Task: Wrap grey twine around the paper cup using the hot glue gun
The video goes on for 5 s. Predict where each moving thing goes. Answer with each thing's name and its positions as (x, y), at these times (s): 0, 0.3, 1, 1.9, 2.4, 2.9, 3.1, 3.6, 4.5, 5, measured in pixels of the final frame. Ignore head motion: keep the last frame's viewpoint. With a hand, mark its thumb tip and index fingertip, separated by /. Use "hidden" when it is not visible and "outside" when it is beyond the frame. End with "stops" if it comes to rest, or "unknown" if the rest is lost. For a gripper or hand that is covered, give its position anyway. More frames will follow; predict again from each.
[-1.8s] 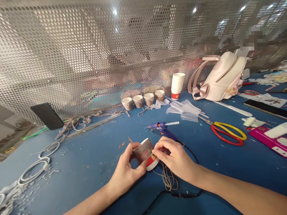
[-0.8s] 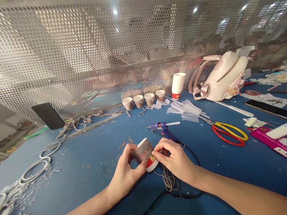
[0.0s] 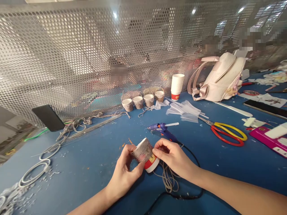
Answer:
twine-wrapped red and white paper cup: (146, 155) (145, 156) (148, 150) (147, 149) (151, 151) (153, 152) (152, 152) (145, 160) (140, 161) (124, 157)
length of grey twine: (168, 178) (170, 183) (170, 183) (170, 183) (170, 183) (170, 183) (170, 183) (170, 183) (171, 176) (171, 173)
left hand: (143, 159)/(138, 157) (136, 160)/(135, 160) (126, 145)/(131, 136) (107, 128)/(107, 129) (66, 129)/(70, 135) (10, 210)/(22, 198) outside (48, 182)/(48, 182) (137, 177)/(145, 161) (121, 159)/(129, 161)
right hand: (153, 150)/(156, 154) (151, 153)/(148, 148) (152, 162)/(151, 143) (150, 161)/(150, 145) (151, 162)/(152, 147) (154, 163)/(156, 146) (152, 163)/(155, 146) (148, 172)/(148, 152) (144, 177)/(145, 154) (162, 147)/(166, 156)

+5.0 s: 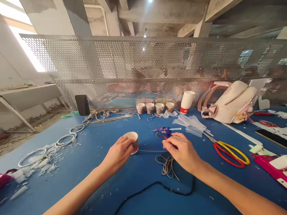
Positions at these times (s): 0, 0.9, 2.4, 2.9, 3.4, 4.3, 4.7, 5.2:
twine-wrapped red and white paper cup: (132, 143) (146, 151) (140, 146) (141, 147) (142, 148) (143, 148) stops
blue hot glue gun: (165, 131) (169, 130) (171, 160) (165, 167) (165, 169) (169, 164) (170, 162) (171, 164)
length of grey twine: (167, 165) (165, 173) stops
left hand: (130, 143)/(134, 149) (140, 148)/(143, 152) (143, 152)/(140, 147) (140, 156)/(141, 149) (140, 157)/(141, 150) (140, 157)/(142, 151) (141, 157)/(141, 151) (141, 157)/(139, 153)
right hand: (164, 141)/(165, 150) (165, 134)/(164, 134) (166, 165)/(166, 168) (164, 170)/(166, 175) (166, 172)/(167, 178) (166, 169)/(170, 176) (167, 167)/(169, 174) (168, 167)/(170, 174)

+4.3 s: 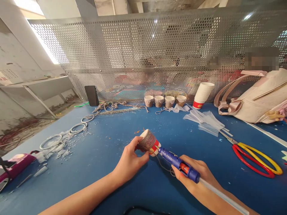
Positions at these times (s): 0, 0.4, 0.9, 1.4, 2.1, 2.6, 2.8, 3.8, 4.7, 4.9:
twine-wrapped red and white paper cup: (150, 143) (150, 143) (151, 144) (151, 145) (151, 144) (148, 140) (147, 140) (152, 149) (156, 160) (156, 161)
blue hot glue gun: (178, 164) (181, 163) (182, 165) (183, 161) (182, 161) (187, 130) (178, 124) (173, 125) stops
left hand: (146, 152)/(149, 146) (147, 152)/(148, 146) (147, 152)/(146, 147) (147, 152)/(146, 147) (147, 154)/(146, 147) (148, 147)/(144, 140) (147, 146)/(145, 140) (152, 158)/(154, 150) (154, 166)/(159, 156) (156, 168)/(161, 157)
right hand: (175, 168)/(179, 175) (176, 166)/(178, 173) (177, 166)/(179, 173) (179, 165)/(179, 173) (179, 164)/(179, 172) (180, 133)/(178, 141) (173, 126)/(172, 131) (162, 162)/(161, 156) (167, 161)/(164, 168) (166, 159)/(164, 166)

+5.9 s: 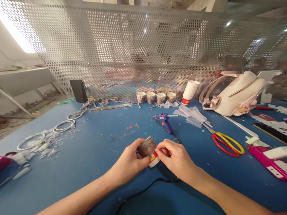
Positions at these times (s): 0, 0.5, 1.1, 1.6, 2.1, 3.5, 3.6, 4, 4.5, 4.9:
length of grey twine: (165, 153) (166, 154) (165, 153) (165, 153) (166, 151) (170, 161) (170, 162) (171, 163) (169, 152) (168, 152)
left hand: (153, 157)/(152, 148) (152, 154)/(149, 150) (151, 153)/(146, 153) (150, 152)/(144, 151) (147, 145)/(147, 153) (152, 156)/(157, 152) (153, 159)/(159, 153) (150, 164)/(157, 158) (153, 157)/(151, 156) (152, 161)/(151, 158)

